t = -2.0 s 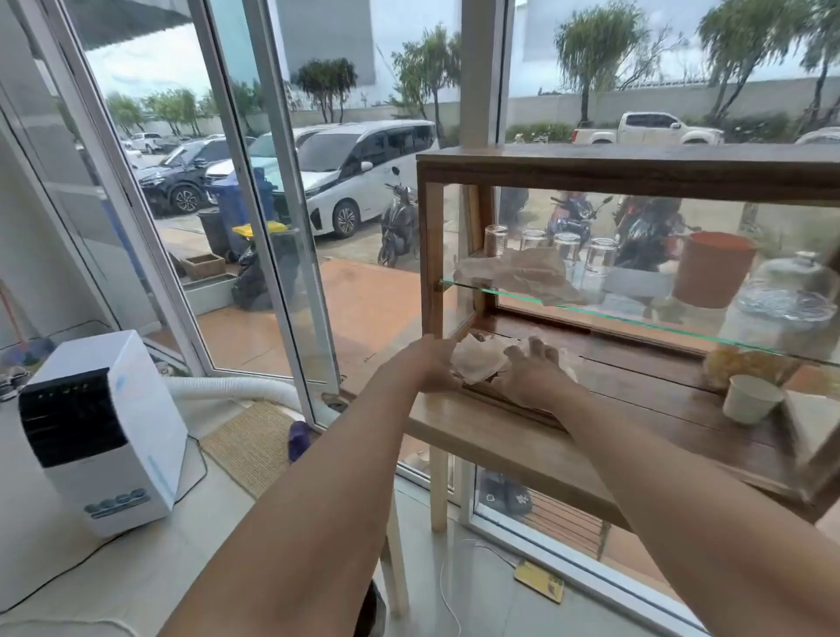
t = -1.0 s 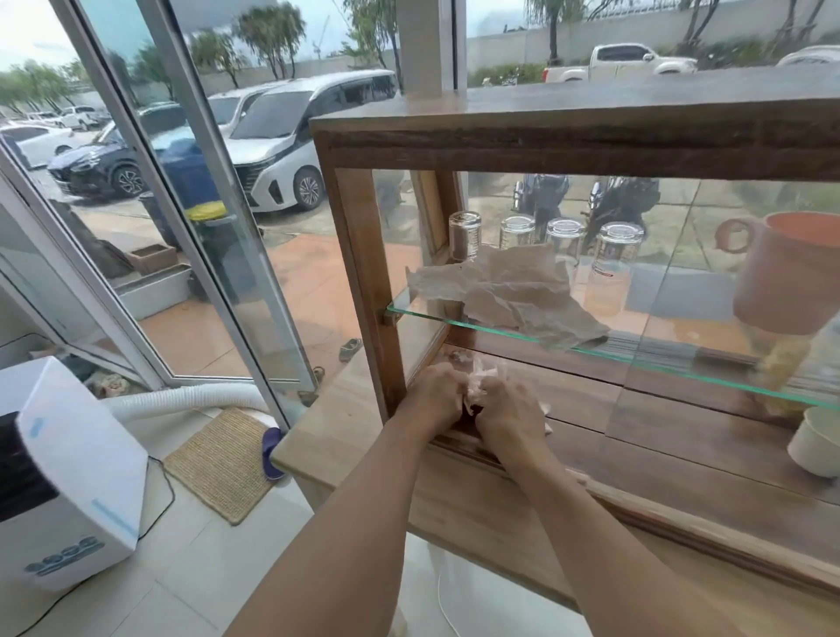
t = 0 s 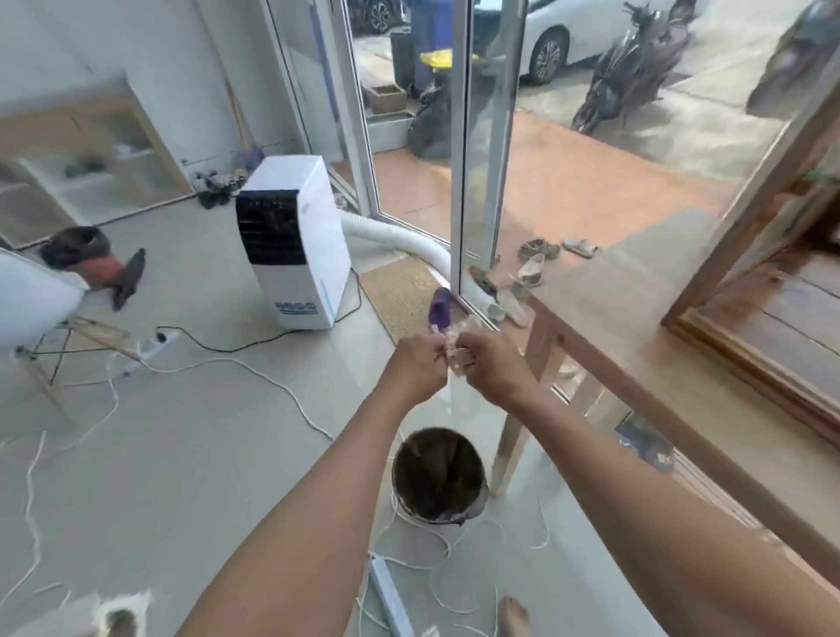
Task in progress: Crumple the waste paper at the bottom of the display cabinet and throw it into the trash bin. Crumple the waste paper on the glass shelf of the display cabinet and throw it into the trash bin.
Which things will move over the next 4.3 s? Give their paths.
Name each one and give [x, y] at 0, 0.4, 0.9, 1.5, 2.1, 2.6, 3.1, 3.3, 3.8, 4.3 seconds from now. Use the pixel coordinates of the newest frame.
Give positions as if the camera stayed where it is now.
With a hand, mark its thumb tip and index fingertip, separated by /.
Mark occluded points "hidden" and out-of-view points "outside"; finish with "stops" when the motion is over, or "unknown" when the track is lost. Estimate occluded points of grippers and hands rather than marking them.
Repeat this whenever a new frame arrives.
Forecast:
crumpled beige waste paper: [455, 349] [428, 419] [428, 467] [443, 487] stops
wrinkled brownish waste paper sheet: outside outside outside outside outside outside outside outside outside [505, 324]
left hand: [440, 358]/[447, 363] [422, 421]/[426, 425] [419, 476]/[421, 468] [420, 452]/[409, 441] [455, 304]/[435, 263] [814, 241]/[818, 195] outside outside outside [495, 329]/[506, 321]
right hand: [473, 366]/[462, 363] [435, 425]/[428, 418] [446, 455]/[452, 454] [442, 442]/[446, 428] [490, 322]/[493, 287] outside outside outside outside [525, 332]/[504, 331]

